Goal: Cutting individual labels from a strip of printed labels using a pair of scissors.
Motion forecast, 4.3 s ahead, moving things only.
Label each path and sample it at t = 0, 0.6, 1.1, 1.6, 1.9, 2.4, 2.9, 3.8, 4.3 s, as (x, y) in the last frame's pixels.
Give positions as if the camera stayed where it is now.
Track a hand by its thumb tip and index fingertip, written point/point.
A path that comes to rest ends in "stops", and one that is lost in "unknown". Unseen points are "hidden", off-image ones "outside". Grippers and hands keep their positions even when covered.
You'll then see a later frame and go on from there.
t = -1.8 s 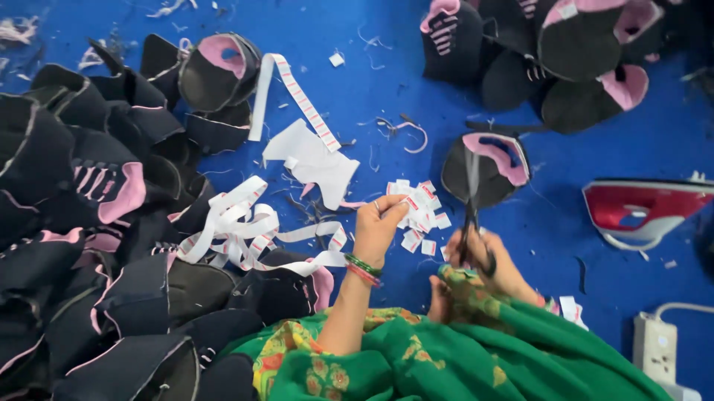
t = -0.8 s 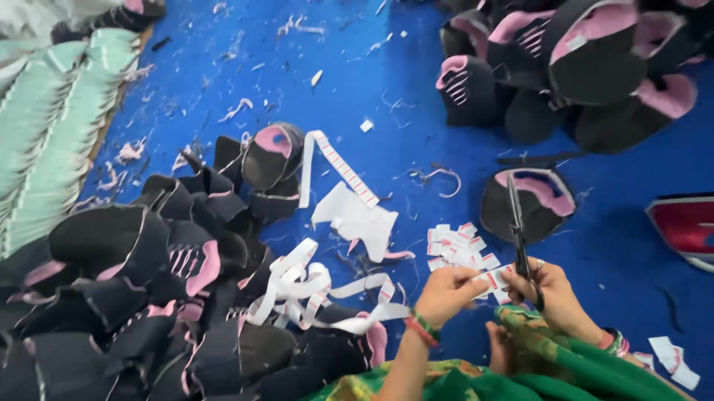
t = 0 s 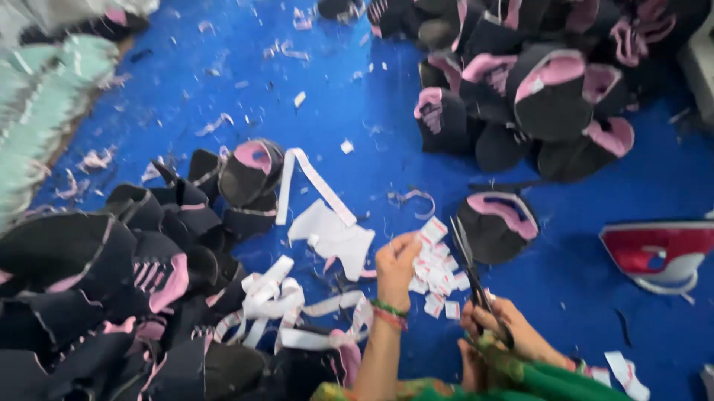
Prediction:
black-handled scissors: (475, 285) (460, 294) (481, 265) (474, 273) (468, 285) (457, 276) (447, 277) (455, 285) (464, 276)
left hand: (419, 244)/(423, 238) (429, 248)/(432, 243) (458, 291)/(461, 286) (410, 258)/(414, 252) (414, 253)/(417, 250) (411, 231)/(413, 226) (418, 242)/(421, 240) (413, 244)/(416, 241) (423, 253)/(424, 250)
right hand: (472, 313)/(467, 317) (458, 324)/(459, 324) (469, 294)/(470, 298) (471, 300)/(471, 311) (460, 308)/(461, 320) (461, 305)/(450, 312) (448, 311)/(448, 315) (463, 321)/(455, 324) (459, 307)/(461, 315)

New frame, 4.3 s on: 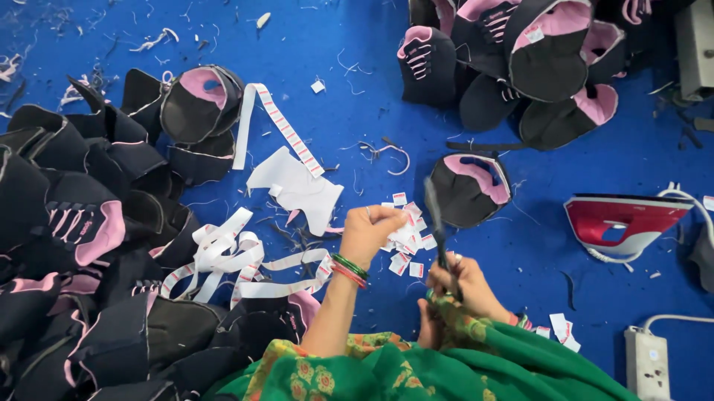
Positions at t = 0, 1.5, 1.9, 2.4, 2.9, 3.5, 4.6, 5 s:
black-handled scissors: (440, 239) (469, 215) (430, 253) (469, 215) (431, 254) (435, 254) (428, 253) (471, 214)
left hand: (403, 216)/(404, 212) (396, 222)/(398, 214) (403, 215)/(406, 212) (420, 249)/(424, 245) (402, 213)/(405, 208) (404, 217)/(408, 215) (399, 216)/(403, 213) (415, 249)/(417, 250)
right hand: (432, 270)/(432, 277) (463, 241)/(449, 251) (427, 289)/(425, 292) (448, 240)/(445, 245) (434, 288)/(422, 289) (432, 284)/(432, 289) (429, 290)/(429, 294) (449, 241)/(448, 246)

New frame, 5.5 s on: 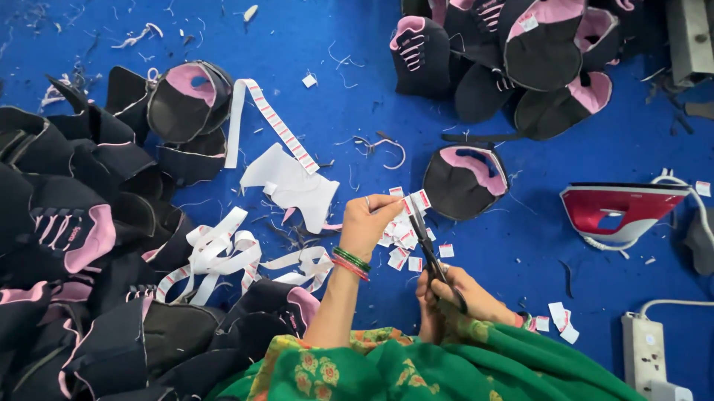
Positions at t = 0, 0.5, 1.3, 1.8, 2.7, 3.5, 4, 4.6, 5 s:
black-handled scissors: (428, 252) (435, 241) (437, 249) (440, 243) (429, 246) (439, 241) (427, 245) (440, 241) (427, 245)
right hand: (429, 285)/(422, 285) (430, 274)/(432, 280) (442, 279)/(433, 277) (433, 272)/(437, 279) (431, 284)/(430, 285) (453, 264)/(434, 275) (429, 280)/(433, 286) (453, 261)/(435, 271) (430, 284)/(424, 285)

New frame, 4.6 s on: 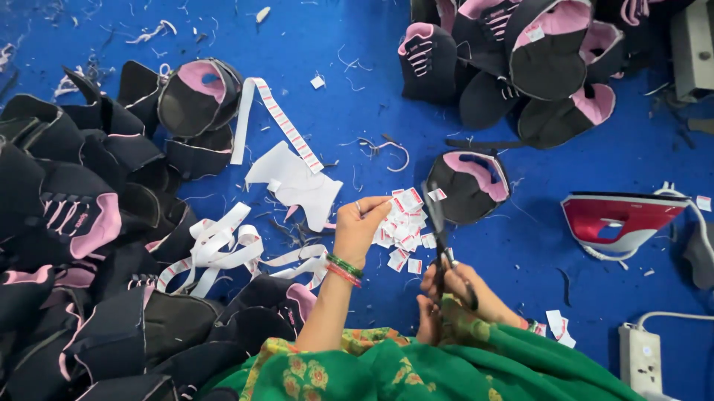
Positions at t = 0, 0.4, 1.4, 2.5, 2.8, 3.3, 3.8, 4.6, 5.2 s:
black-handled scissors: (440, 243) (426, 246) (430, 247) (448, 235) (440, 243) (430, 242) (437, 235) (429, 244) (464, 203)
left hand: (388, 206)/(391, 199) (402, 209)/(405, 204) (403, 205)/(405, 200) (396, 199)/(397, 197) (393, 190)/(398, 184) (397, 193)/(402, 188) (401, 208)/(404, 204) (404, 203)/(406, 197) (419, 242)/(421, 244)
right hand: (452, 263)/(434, 273) (428, 286)/(422, 286) (437, 276)/(426, 280) (442, 261)/(438, 269) (438, 273)/(431, 275) (435, 276)/(419, 273) (430, 269)/(432, 274) (433, 285)/(420, 283) (443, 236)/(443, 241)

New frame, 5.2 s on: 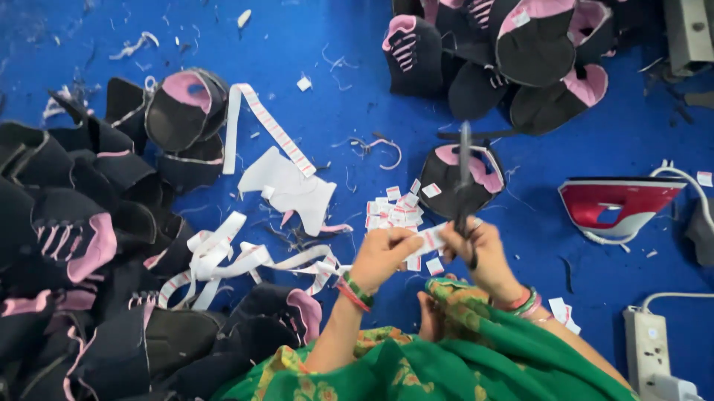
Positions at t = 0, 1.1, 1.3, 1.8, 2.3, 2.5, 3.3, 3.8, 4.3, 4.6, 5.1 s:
black-handled scissors: (463, 200) (457, 211) (490, 202) (427, 243) (459, 205) (464, 218) (442, 238) (455, 219) (432, 234) (427, 237) (475, 186)
long white ribbon of red-printed labels: (254, 255) (256, 261) (251, 260) (251, 264) (248, 263) (244, 267) (240, 272) (248, 271) (255, 262) (257, 263) (263, 259)
left hand: (419, 243)/(422, 245) (417, 254)/(423, 248) (374, 220)/(377, 213) (393, 207)/(401, 199) (418, 256)/(424, 253) (388, 229)/(394, 225) (395, 197)/(400, 196) (388, 189)/(391, 184) (398, 186)/(401, 183) (402, 194)/(404, 190) (401, 234)/(403, 226)
right hand: (445, 235)/(444, 240) (440, 247)/(439, 250) (476, 234)/(463, 243) (430, 282)/(420, 282) (442, 243)/(442, 245) (452, 245)/(448, 252) (438, 267)/(436, 273) (445, 247)/(438, 255) (435, 264)/(419, 265) (427, 271)/(422, 273) (455, 220)/(452, 226)

